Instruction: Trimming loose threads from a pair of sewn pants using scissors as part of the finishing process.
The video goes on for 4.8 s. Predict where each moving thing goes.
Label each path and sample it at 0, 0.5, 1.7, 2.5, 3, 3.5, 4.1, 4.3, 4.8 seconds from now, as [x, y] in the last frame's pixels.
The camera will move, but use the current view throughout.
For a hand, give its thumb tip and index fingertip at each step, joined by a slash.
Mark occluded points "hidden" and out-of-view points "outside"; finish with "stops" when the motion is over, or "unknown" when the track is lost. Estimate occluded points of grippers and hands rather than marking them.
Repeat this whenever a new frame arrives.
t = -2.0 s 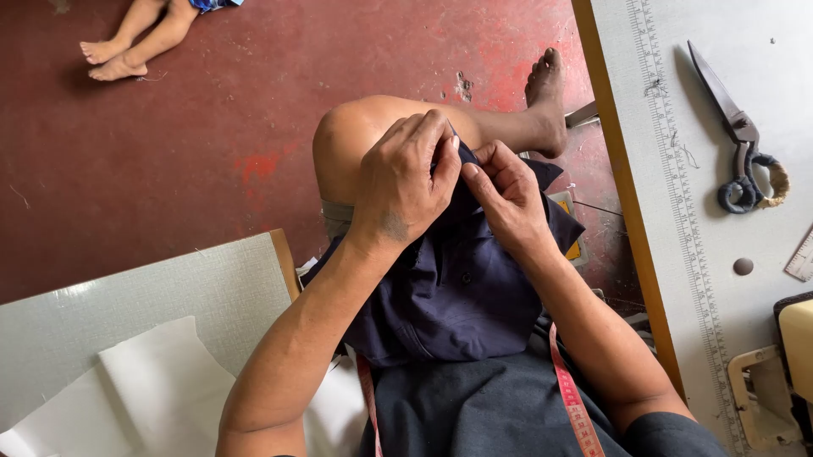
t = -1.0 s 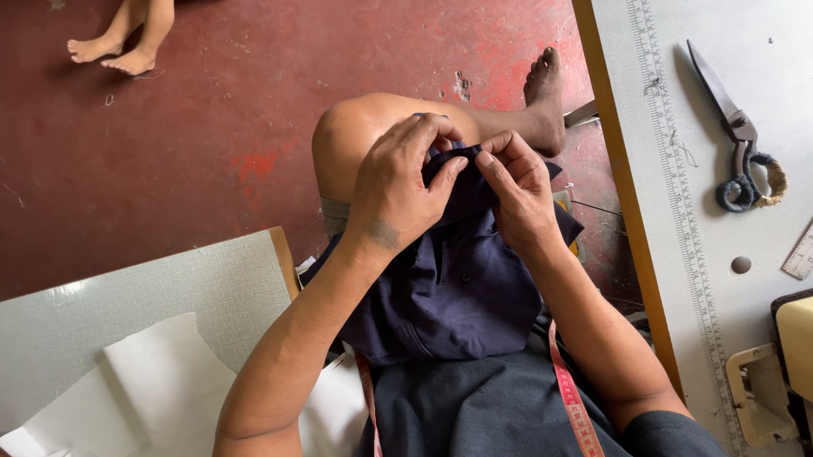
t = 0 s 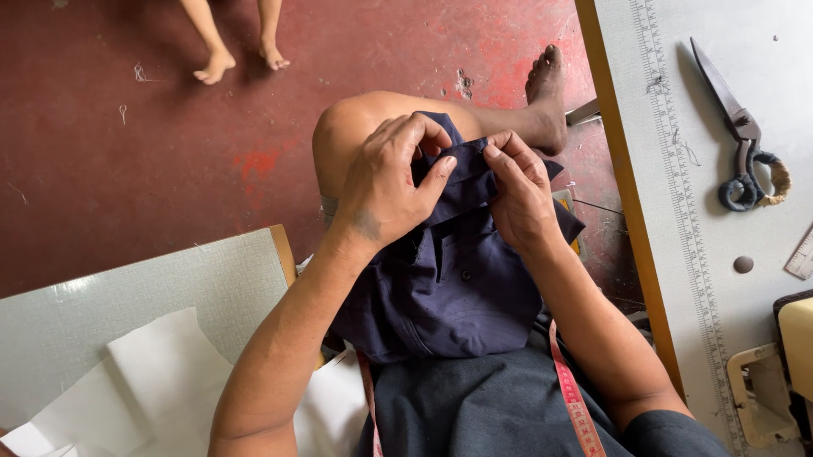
left hand: [453, 158]/[447, 148] [456, 153]/[453, 155] [492, 197]/[457, 157] [414, 152]/[424, 158] [419, 156]/[430, 164] [419, 157]/[430, 162] [426, 159]/[436, 158] [427, 165]/[435, 159] [426, 166]/[431, 156]
right hand: [490, 148]/[484, 150] [473, 154]/[467, 156] [486, 152]/[478, 153] [449, 153]/[453, 141] [449, 152]/[450, 151] [467, 149]/[461, 156] [445, 157]/[450, 156] [440, 160]/[450, 157] [448, 162]/[447, 160]

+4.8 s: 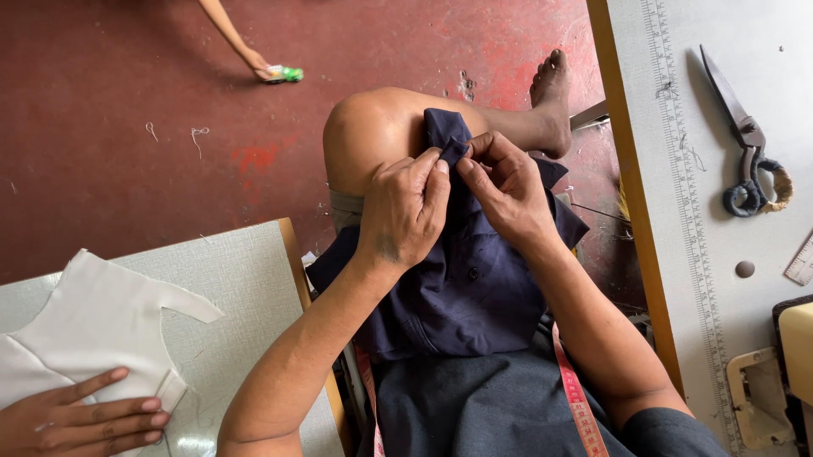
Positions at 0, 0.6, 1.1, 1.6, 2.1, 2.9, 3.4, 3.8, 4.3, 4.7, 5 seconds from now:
left hand: [442, 163]/[445, 153] [440, 162]/[441, 152] [441, 162]/[441, 153] [436, 154]/[444, 162] [430, 146]/[428, 188] [432, 141]/[422, 176] [430, 140]/[421, 177] [435, 145]/[424, 180] [435, 143]/[425, 181] [437, 151]/[430, 184] [481, 187]/[445, 151]
right hand: [460, 160]/[459, 158] [471, 158]/[467, 154] [463, 153]/[470, 156] [458, 166]/[462, 170] [458, 162]/[459, 163] [450, 172]/[454, 172] [467, 162]/[463, 162] [451, 163]/[454, 165] [441, 172]/[449, 174] [479, 152]/[468, 151] [482, 148]/[484, 156]

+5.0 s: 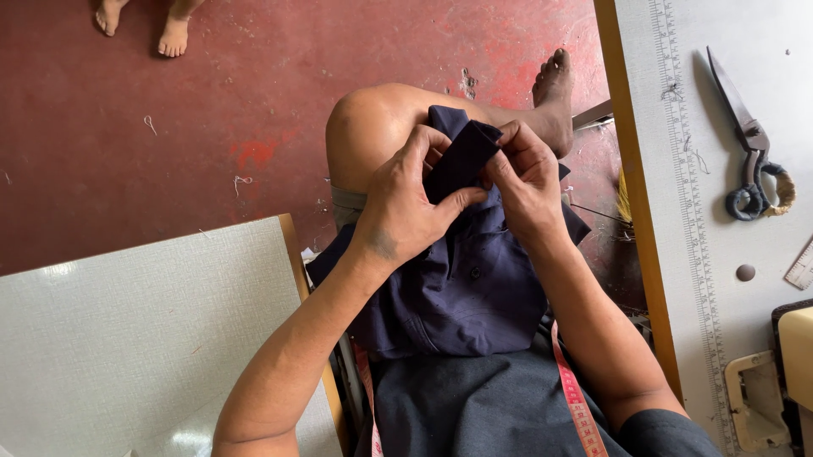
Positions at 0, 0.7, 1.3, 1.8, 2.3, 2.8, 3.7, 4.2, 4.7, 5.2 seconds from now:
large tailor's scissors with wrapped handles: [756, 138] [756, 138] [756, 138] [756, 138] [756, 138] [756, 138] [672, 137] [552, 224] [550, 223] [529, 225]
left hand: [487, 186]/[451, 148] [454, 177]/[457, 194] [447, 175]/[453, 198] [466, 184]/[461, 206] [487, 200]/[473, 207] [462, 194]/[482, 200] [459, 208]/[461, 193] [461, 212]/[464, 187] [462, 212]/[465, 186] [469, 215]/[476, 186]
right hand: [488, 146]/[489, 154] [503, 189]/[495, 171] [506, 184]/[510, 166] [472, 189]/[478, 180] [503, 171]/[500, 177] [562, 128]/[566, 130] [660, 130]/[658, 126] [519, 228]/[539, 225] [519, 224]/[539, 222] [504, 225]/[519, 226]

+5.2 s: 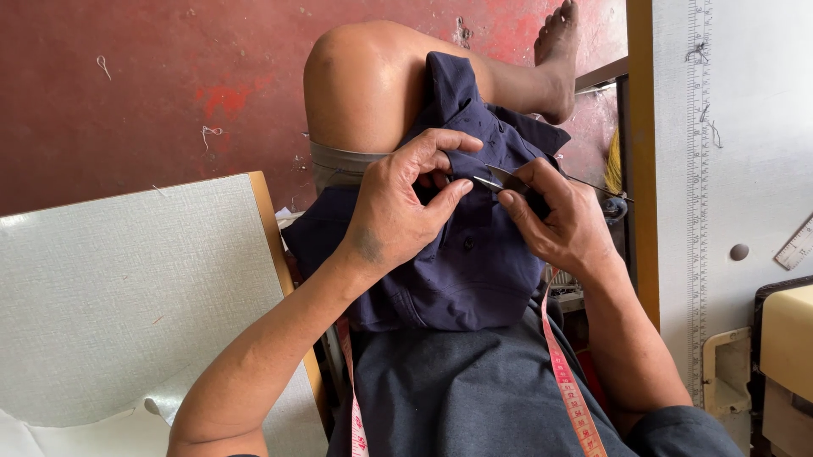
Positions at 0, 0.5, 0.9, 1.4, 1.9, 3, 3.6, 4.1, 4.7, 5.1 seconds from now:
large tailor's scissors with wrapped handles: [536, 197] [567, 182] [746, 137] [767, 148] stops
left hand: [469, 183]/[480, 150] [467, 185]/[475, 157] [444, 173]/[455, 178] [436, 173]/[437, 169] [433, 139]/[423, 161] [478, 154]/[449, 132] [428, 116]/[423, 143] [448, 122]/[436, 138] [442, 121]/[451, 116] [459, 126]/[447, 134]
right hand: [504, 195]/[519, 196] [535, 178]/[534, 178] [730, 93]/[735, 88] [637, 102]/[653, 92] [443, 177]/[457, 158] [471, 129]/[475, 138] [475, 123]/[474, 145] [472, 132]/[471, 150] [468, 135]/[472, 146] [516, 120]/[474, 134]

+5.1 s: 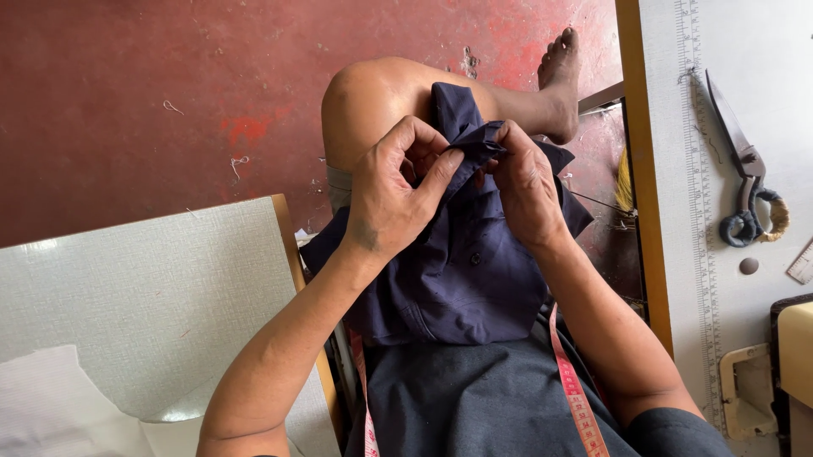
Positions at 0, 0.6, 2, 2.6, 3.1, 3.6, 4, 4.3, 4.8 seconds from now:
left hand: [461, 149]/[450, 156] [465, 125]/[457, 144] [432, 121]/[431, 133] [468, 151]/[461, 149] [446, 135]/[437, 138] [405, 109]/[380, 121] [427, 155]/[382, 189] [437, 218]/[429, 214] [422, 173]/[400, 223]
right hand: [513, 143]/[477, 156] [475, 151]/[473, 167] [489, 140]/[485, 151] [479, 149]/[475, 157] [500, 133]/[484, 133] [477, 201]/[475, 184] [501, 212]/[508, 211] [505, 199]/[512, 200] [515, 168]/[517, 166]

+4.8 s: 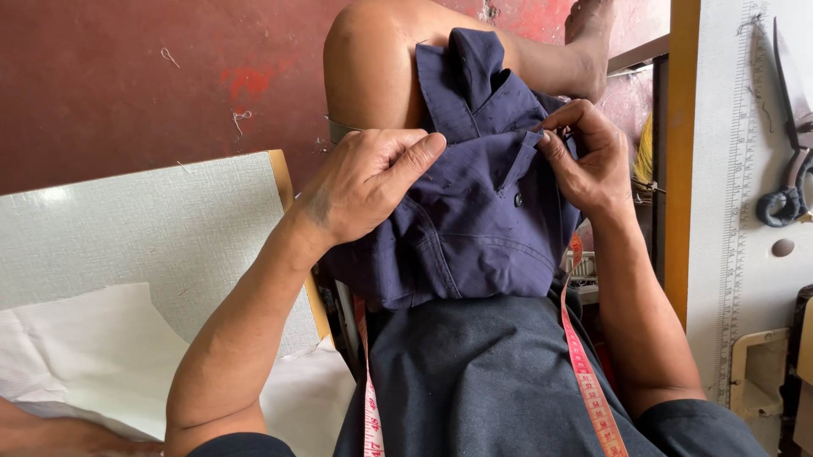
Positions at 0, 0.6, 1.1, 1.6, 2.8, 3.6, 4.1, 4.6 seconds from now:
navy blue pants: [462, 190] [465, 185] [459, 171] [469, 89] [354, 21] [483, 41] [554, 55] [468, 76]
left hand: [436, 133]/[409, 189] [435, 181]/[425, 162] [434, 117]/[418, 135] outside outside outside [452, 45]/[427, 9] [396, 62]/[382, 87]
right hand: [538, 133]/[540, 131] [570, 105]/[578, 106] [561, 98]/[569, 103] [476, 210]/[558, 135] [561, 50]/outside outside outside outside

